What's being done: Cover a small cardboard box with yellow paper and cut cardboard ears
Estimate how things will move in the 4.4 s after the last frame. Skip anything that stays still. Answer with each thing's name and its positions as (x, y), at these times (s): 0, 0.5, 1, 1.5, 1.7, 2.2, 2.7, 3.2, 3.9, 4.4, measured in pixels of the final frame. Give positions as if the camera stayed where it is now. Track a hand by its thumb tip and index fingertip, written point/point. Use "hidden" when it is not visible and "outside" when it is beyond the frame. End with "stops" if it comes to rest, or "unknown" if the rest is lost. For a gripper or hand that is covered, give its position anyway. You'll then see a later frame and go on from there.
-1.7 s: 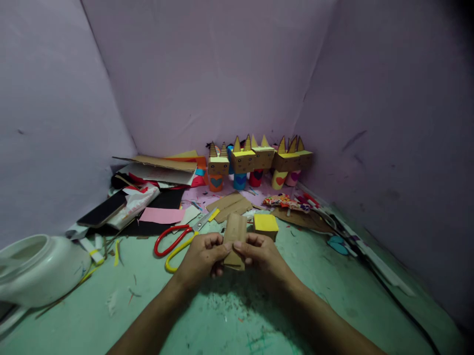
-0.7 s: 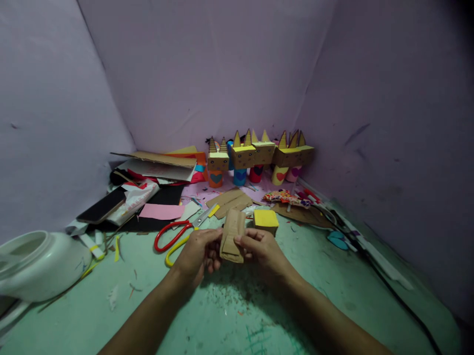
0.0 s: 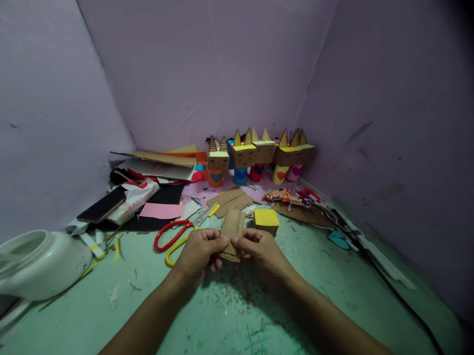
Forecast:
stacked brown cardboard pieces: (232, 235) (238, 238) (240, 234) (243, 231) (243, 232) (239, 231) (240, 231) (240, 229) (249, 227) (245, 234)
left hand: (235, 237)/(223, 247) (238, 245)/(226, 254) (240, 248)/(233, 251) (240, 251)/(237, 249) (239, 250)/(235, 250) (236, 246)/(227, 248) (239, 248)/(228, 248) (237, 249)/(226, 250) (223, 227)/(218, 235) (232, 245)/(227, 248)
right hand: (229, 241)/(233, 244) (235, 242)/(235, 244) (236, 240)/(234, 238) (240, 237)/(237, 236) (240, 237)/(238, 238) (239, 239)/(235, 240) (239, 238)/(237, 239) (235, 242)/(234, 238) (245, 229)/(245, 228) (242, 242)/(236, 232)

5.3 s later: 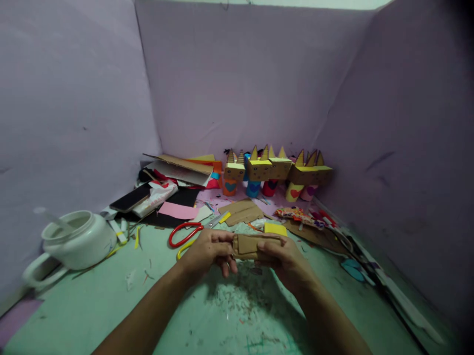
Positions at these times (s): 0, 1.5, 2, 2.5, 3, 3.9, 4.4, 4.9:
stacked brown cardboard pieces: (256, 247) (255, 248) (253, 248) (251, 252) (244, 240) stops
left hand: (240, 251)/(249, 246) (243, 247)/(246, 249) (243, 250)/(248, 251) (242, 254)/(239, 252) (239, 242)/(230, 247) (248, 252)/(244, 253) stops
right hand: (257, 243)/(253, 237) (254, 250)/(252, 243) (252, 250)/(251, 244) (250, 255)/(250, 248) (248, 253)/(242, 242) (246, 244)/(248, 251) stops

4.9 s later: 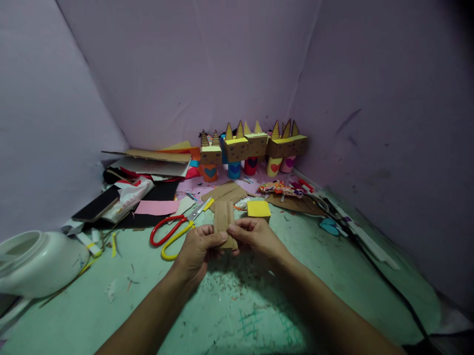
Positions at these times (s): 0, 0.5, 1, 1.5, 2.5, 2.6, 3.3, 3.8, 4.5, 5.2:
stacked brown cardboard pieces: (224, 226) (228, 224) (228, 223) (239, 213) (267, 196) (272, 193) (264, 199) (245, 212) (255, 209) (244, 215)
scissors with red and yellow handles: (182, 226) (182, 226) (182, 226) (184, 225) (194, 225) (213, 233) (187, 237) (196, 247) (185, 237) (200, 245)
small yellow paper strip: (208, 204) (208, 204) (208, 204) (208, 204) (207, 169) (231, 180) (222, 219) (221, 216) (220, 211) hidden
left hand: (230, 235)/(223, 238) (231, 239)/(226, 240) (230, 241)/(226, 240) (188, 237)/(189, 221) (201, 217)/(205, 217) (212, 228)/(222, 217) (173, 248)/(193, 223) (189, 250)/(205, 227) (173, 244)/(190, 221) (198, 248)/(207, 225)
right hand: (227, 228)/(231, 236) (228, 233)/(231, 235) (228, 236)/(226, 233) (239, 222)/(237, 219) (262, 203)/(263, 201) (268, 200)/(267, 198) (263, 206)/(257, 201) (246, 221)/(233, 215) (259, 220)/(248, 209) (245, 225)/(234, 217)

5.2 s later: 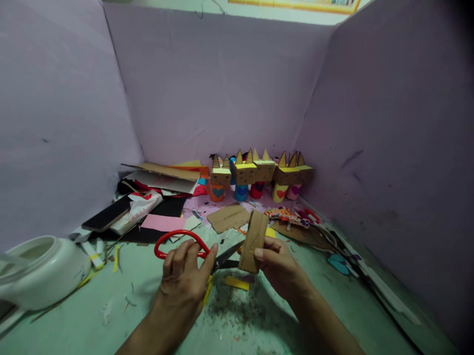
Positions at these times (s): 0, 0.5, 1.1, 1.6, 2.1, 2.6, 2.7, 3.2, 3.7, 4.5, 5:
stacked brown cardboard pieces: (253, 243) (272, 230) (273, 228) (272, 230) (269, 231) (282, 225) (284, 224) (266, 229) (260, 231) (272, 228) (261, 235)
scissors with red and yellow handles: (203, 268) (185, 277) (188, 274) (188, 274) (188, 274) (177, 270) (168, 255) (210, 245) (207, 255) (216, 264) (220, 271)
left hand: (202, 272)/(214, 248) (177, 271)/(191, 247) (214, 241)/(214, 246) (210, 226)/(211, 233) (160, 270)/(179, 244) (155, 287)/(184, 254) (153, 270)/(177, 237) (218, 245)/(227, 233) (214, 254)/(226, 246) (218, 276)/(222, 242) (215, 290)/(226, 247)
right hand: (254, 253)/(243, 243) (273, 240)/(266, 230) (273, 240)/(262, 228) (271, 241)/(260, 229) (268, 241)/(258, 229) (282, 234)/(274, 224) (283, 233)/(278, 221) (265, 239)/(255, 229) (257, 240)/(250, 233) (267, 235)/(262, 226) (253, 247)/(249, 240)

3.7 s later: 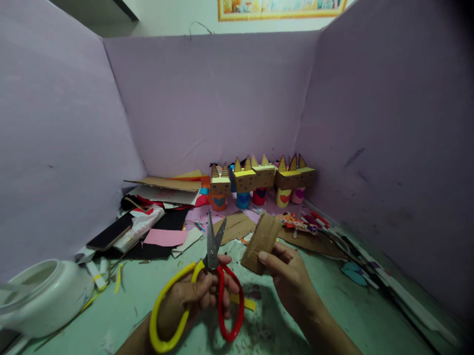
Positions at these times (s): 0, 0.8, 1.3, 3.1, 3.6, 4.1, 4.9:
stacked brown cardboard pieces: (261, 244) (274, 240) (262, 248) (262, 250) (255, 257) (253, 256) (253, 252)
scissors with red and yellow handles: (207, 272) (219, 281) (223, 288) (215, 291) (215, 292) stops
left hand: (214, 272)/(227, 262) (220, 295)/(223, 256) (218, 311)/(227, 262) (213, 298)/(228, 286) (203, 301)/(224, 282) (205, 316)/(222, 307) unknown
right hand: (259, 253)/(252, 245) (269, 247)/(264, 237) (255, 262)/(251, 254) (255, 263)/(252, 266) (249, 270)/(243, 271) (250, 270)/(245, 269) (252, 264)/(256, 274)

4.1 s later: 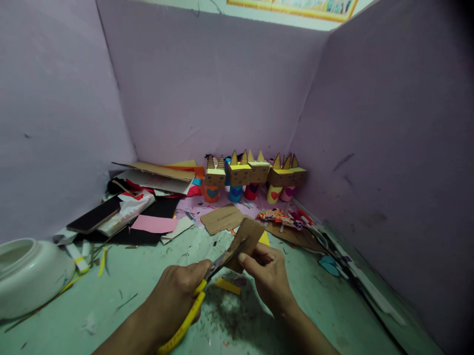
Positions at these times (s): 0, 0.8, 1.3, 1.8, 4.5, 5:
stacked brown cardboard pieces: (244, 245) (244, 241) (243, 243) (246, 240) (227, 254) (227, 257)
scissors with red and yellow handles: (202, 282) (203, 280) (204, 279) (197, 275) (202, 270) (200, 268)
right hand: (240, 257)/(234, 256) (241, 252)/(244, 261) (242, 255)/(239, 257) (243, 250)/(240, 248) (224, 264)/(224, 272) (223, 265)/(223, 273)

